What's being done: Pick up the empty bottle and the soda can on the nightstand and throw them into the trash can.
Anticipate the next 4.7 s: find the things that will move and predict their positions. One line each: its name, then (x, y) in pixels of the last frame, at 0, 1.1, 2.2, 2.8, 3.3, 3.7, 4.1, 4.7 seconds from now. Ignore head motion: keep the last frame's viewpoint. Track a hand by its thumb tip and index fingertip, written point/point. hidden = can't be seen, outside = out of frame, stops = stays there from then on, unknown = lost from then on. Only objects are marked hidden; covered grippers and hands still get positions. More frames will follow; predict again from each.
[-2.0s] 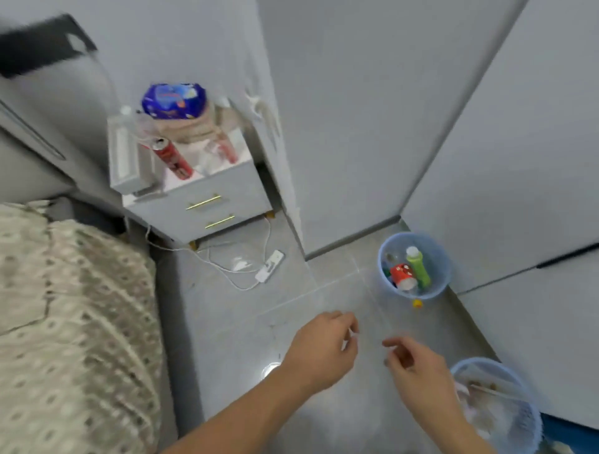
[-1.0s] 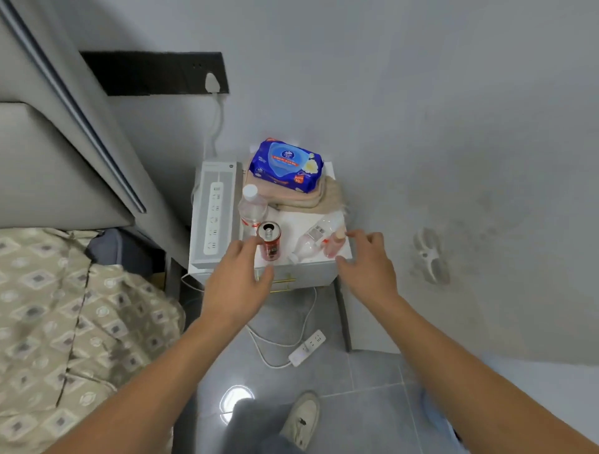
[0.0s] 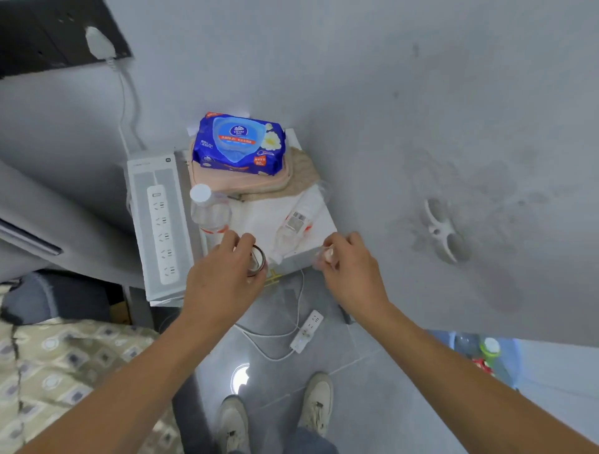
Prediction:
red soda can: (256, 260) (502, 354) (509, 349) (495, 332) stops
small pink bottle: (325, 256) (572, 422) (552, 378) (580, 401) stops
clear water bottle with red-white label: (211, 212) (211, 212) (211, 212) (211, 212) (211, 212) (212, 210) (216, 245) (458, 434)
clear water bottle with red-white label: (298, 222) (298, 222) (298, 222) (298, 222) (298, 222) (300, 215) (312, 241) (487, 453)
left hand: (264, 267)/(249, 252) (562, 391)/(561, 369) (543, 366)/(543, 348) (513, 434)/(485, 390) (234, 269)/(214, 236) (223, 208)/(210, 187) (219, 239)/(210, 221) outside/(495, 452)
right hand: (324, 258)/(328, 251) (587, 427)/(595, 429) (545, 381)/(548, 377) (471, 420)/(476, 411) (309, 271)/(299, 248) (292, 270)/(269, 251) (304, 280)/(288, 268) outside

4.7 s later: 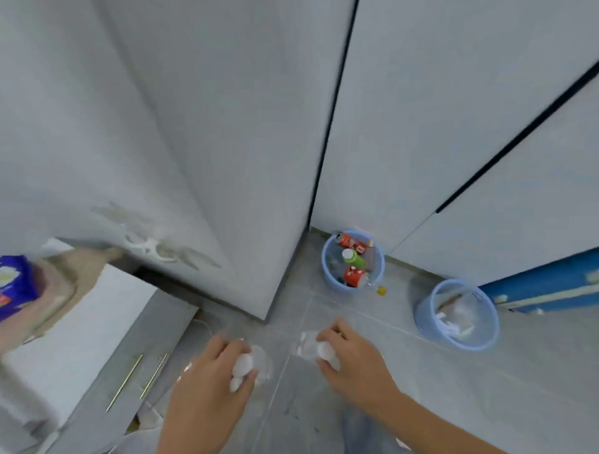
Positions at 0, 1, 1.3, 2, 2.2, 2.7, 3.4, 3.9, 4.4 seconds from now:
clear water bottle with red-white label: (251, 366) (348, 237) (343, 260) (335, 294) (335, 294) (330, 357) (346, 315) (347, 245) (335, 254)
clear water bottle with red-white label: (314, 347) (370, 243) (356, 243) (354, 243) (357, 244) stops
left hand: (258, 378)/(251, 362) (349, 224)/(348, 215) (346, 236)/(346, 232) (336, 253)/(333, 247) (312, 286)/(310, 280) (320, 366)/(311, 348) (339, 324)/(335, 300) (346, 248)/(340, 236) (339, 253)/(331, 245)
right hand: (319, 362)/(318, 344) (370, 230)/(373, 223) (352, 227)/(354, 219) (353, 243)/(352, 219) (355, 243)/(355, 221) (344, 369)/(333, 351) (356, 322)/(353, 304) (354, 253)/(361, 235) (340, 263)/(345, 252)

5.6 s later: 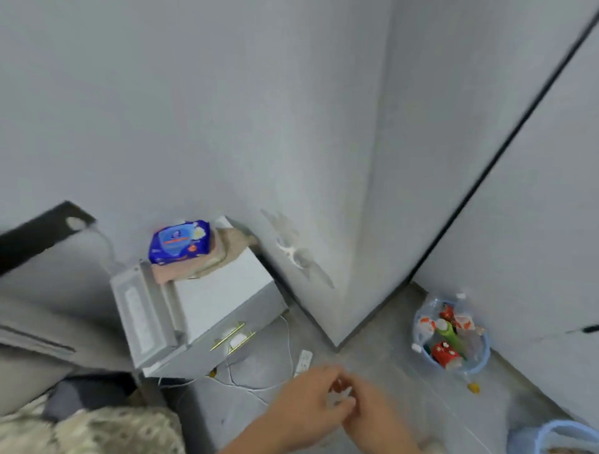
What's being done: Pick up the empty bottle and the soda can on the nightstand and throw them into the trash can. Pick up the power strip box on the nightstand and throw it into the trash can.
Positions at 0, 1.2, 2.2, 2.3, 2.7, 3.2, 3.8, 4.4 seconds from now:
gray power strip box: (142, 315) (131, 315) (237, 373) (295, 387) outside outside outside outside
opened gray cardboard box: hidden hidden (269, 413) (319, 435) outside outside outside outside
left hand: (354, 399)/(348, 382) (153, 310)/(115, 309) (262, 419)/(226, 370) (314, 437)/(272, 379) outside/(502, 433) outside outside (555, 451)/outside
right hand: (342, 403)/(334, 389) (163, 309)/(164, 311) (270, 402)/(269, 373) (322, 424)/(319, 392) outside outside outside outside

